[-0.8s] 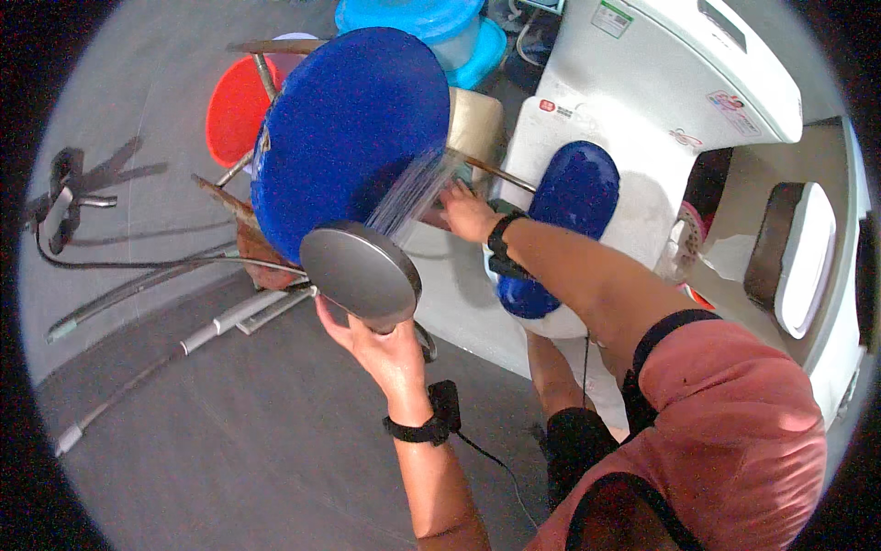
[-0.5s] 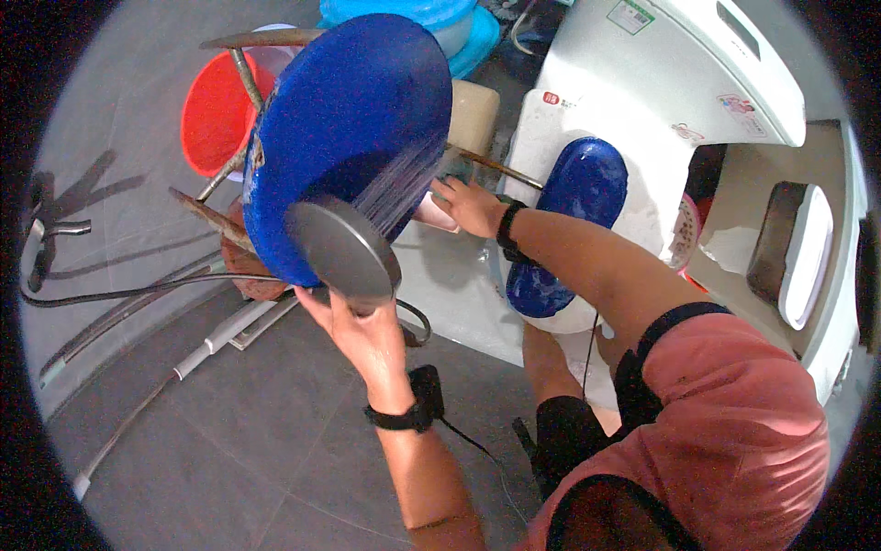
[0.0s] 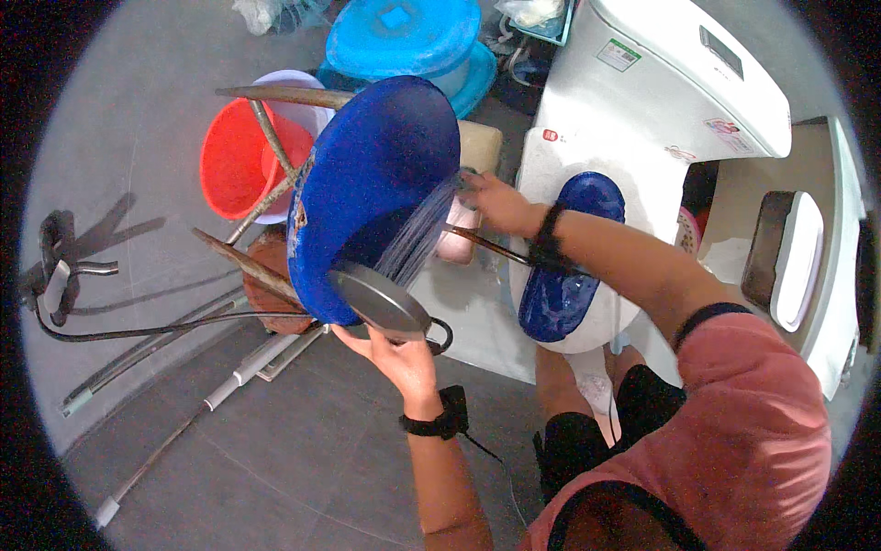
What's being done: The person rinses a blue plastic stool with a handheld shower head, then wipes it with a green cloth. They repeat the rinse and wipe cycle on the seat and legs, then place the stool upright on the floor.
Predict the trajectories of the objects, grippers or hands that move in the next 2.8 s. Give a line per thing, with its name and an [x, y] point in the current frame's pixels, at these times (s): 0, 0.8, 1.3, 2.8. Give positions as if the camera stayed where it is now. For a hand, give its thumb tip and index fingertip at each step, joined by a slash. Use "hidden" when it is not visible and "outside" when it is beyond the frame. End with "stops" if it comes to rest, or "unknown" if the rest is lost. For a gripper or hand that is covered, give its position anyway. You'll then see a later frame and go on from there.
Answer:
round grey shower head: [380, 300] [348, 315] [351, 308] [487, 359]
green cloth: [468, 186] [398, 117] [399, 139] [538, 311]
left hand: [407, 309]/[368, 294] [388, 314]/[359, 309] [396, 316]/[377, 312] [506, 369]/[476, 357]
right hand: [484, 213]/[472, 202] [400, 148]/[390, 117] [406, 140]/[391, 93] [557, 311]/[539, 299]

